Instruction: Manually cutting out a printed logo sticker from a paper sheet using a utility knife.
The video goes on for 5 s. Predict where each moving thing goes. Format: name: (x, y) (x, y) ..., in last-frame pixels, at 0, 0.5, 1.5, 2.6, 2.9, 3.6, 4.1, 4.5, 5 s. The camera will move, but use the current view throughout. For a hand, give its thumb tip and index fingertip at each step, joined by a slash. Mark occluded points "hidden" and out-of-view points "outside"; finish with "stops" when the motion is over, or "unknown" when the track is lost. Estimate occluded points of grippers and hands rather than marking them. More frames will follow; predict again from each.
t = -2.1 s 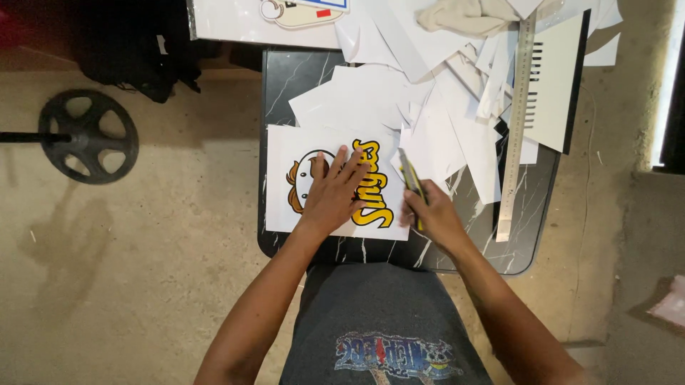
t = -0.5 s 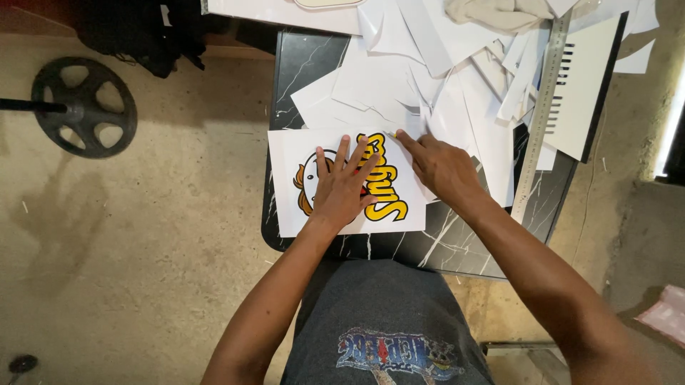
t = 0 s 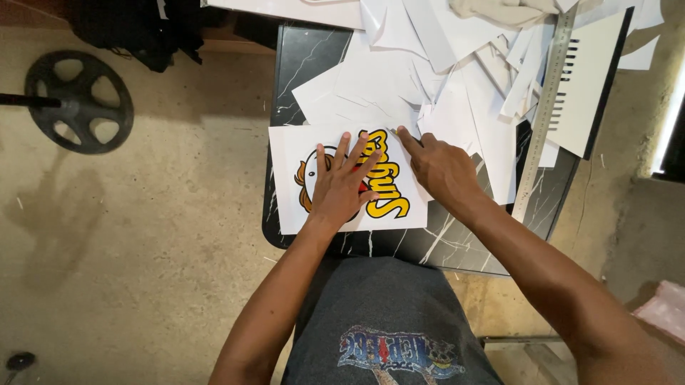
yellow and black utility knife: (410, 148) (409, 149) (408, 154) (402, 156) (401, 155) (416, 160) (415, 158) (412, 159) (409, 159)
left hand: (377, 199)/(380, 154) (380, 197)/(381, 151) (387, 191)/(388, 148) stops
right hand: (413, 158)/(401, 128) (409, 161)/(402, 131) (405, 166)/(409, 135) (396, 167)/(409, 144) (396, 168)/(409, 143) (415, 170)/(417, 142) (416, 168)/(413, 141) (413, 171)/(411, 140) (407, 172)/(413, 143)

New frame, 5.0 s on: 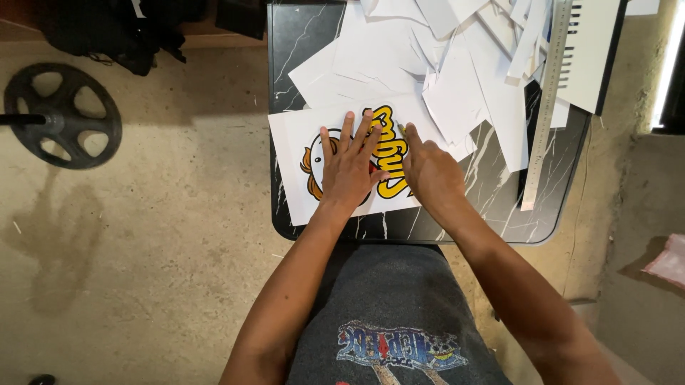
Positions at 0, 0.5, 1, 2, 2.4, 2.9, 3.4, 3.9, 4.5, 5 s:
yellow and black utility knife: (409, 141) (404, 145) (402, 148) (419, 149) (415, 149) (412, 151) (406, 155) (422, 152) stops
left hand: (390, 176)/(379, 126) (389, 176)/(378, 127) (392, 176)/(377, 127) (388, 178)/(378, 126) (387, 178)/(377, 126) (388, 178)/(378, 127) (389, 177)/(376, 127) (386, 180)/(378, 128) (377, 179)/(382, 126) (376, 181)/(382, 127)
right hand: (408, 155)/(412, 123) (403, 158)/(411, 133) (398, 162)/(409, 137) (420, 159)/(411, 131) (417, 163)/(408, 129) (411, 166)/(410, 133) (403, 168)/(409, 138) (418, 161)/(422, 132) (428, 164)/(408, 140) (428, 165)/(407, 142)

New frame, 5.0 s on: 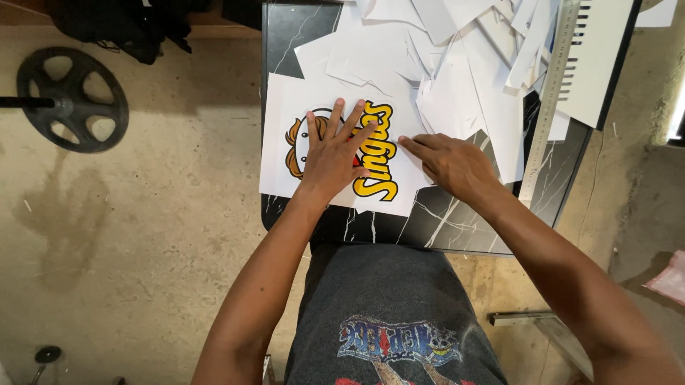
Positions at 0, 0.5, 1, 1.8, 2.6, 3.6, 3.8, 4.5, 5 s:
yellow and black utility knife: (418, 151) (418, 146) (418, 146) (421, 150) (420, 154) (417, 137) (422, 123) (420, 133) (417, 137)
left hand: (370, 178)/(376, 123) (367, 178)/(379, 123) (366, 178)/(378, 124) (370, 175)/(378, 123) (371, 173)/(376, 121) (380, 167)/(357, 121) (379, 171)/(370, 118) (382, 179)/(384, 119) (381, 178)/(385, 117)
right hand: (422, 163)/(401, 140) (425, 161)/(399, 137) (422, 162)/(399, 138) (420, 166)/(403, 137) (416, 168)/(405, 139) (417, 146)/(403, 122) (426, 138)/(406, 117) (414, 148)/(407, 118) (412, 148)/(406, 120)

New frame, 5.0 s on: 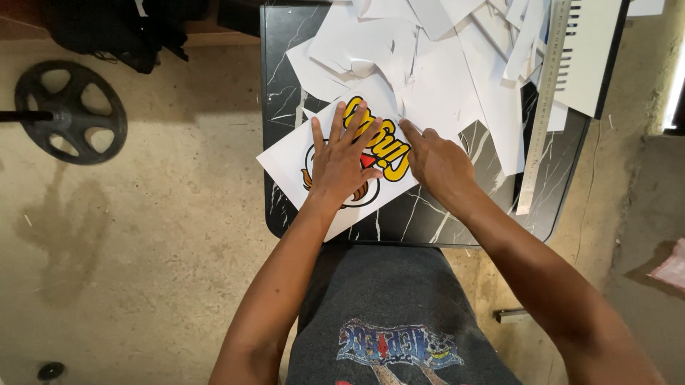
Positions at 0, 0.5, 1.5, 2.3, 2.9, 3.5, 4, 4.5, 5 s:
yellow and black utility knife: (414, 137) (411, 144) (406, 152) (402, 155) (429, 155) (422, 152) (420, 147) (418, 151) (418, 155)
right hand: (410, 148)/(403, 121) (405, 153)/(406, 127) (398, 164)/(404, 136) (395, 167)/(404, 142) (425, 161)/(421, 135) (425, 161)/(406, 137) (423, 160)/(402, 137) (417, 164)/(403, 139) (413, 166)/(403, 140)

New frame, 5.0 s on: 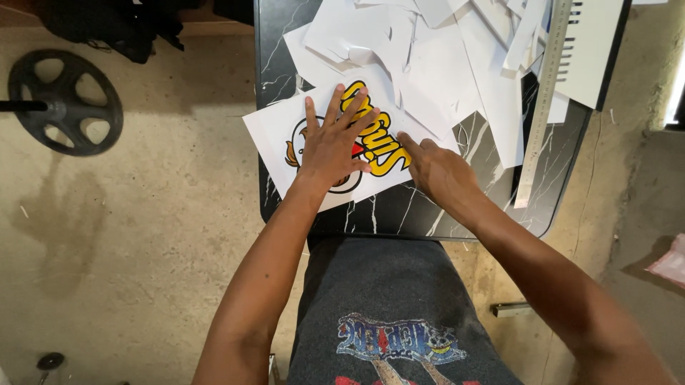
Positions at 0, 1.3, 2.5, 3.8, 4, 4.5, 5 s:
yellow and black utility knife: (414, 149) (422, 150) (426, 156) (430, 146) stops
right hand: (409, 159)/(399, 134) (419, 166)/(404, 139) (421, 169)/(409, 145) (436, 160)/(411, 140) (437, 156)/(409, 141) (436, 159)/(410, 140) (435, 155)/(414, 138)

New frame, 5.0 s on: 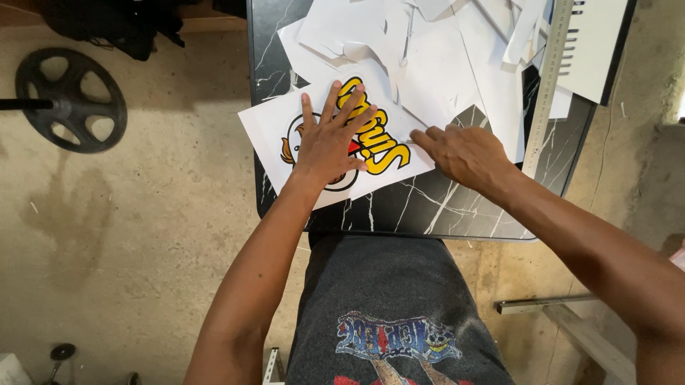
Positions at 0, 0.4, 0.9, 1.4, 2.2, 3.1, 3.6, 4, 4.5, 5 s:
yellow and black utility knife: (431, 141) (432, 143) (432, 144) (435, 147) (435, 154) (432, 165) (430, 170) (427, 173) (423, 177) (423, 181)
right hand: (435, 150)/(414, 134) (435, 155)/(414, 136) (435, 152)/(415, 138) (437, 153)/(420, 139) (434, 160)/(422, 144) (430, 172)/(427, 152) (428, 175)/(429, 159) (425, 175)/(427, 161) (423, 180)/(424, 175) (421, 184)/(424, 176)

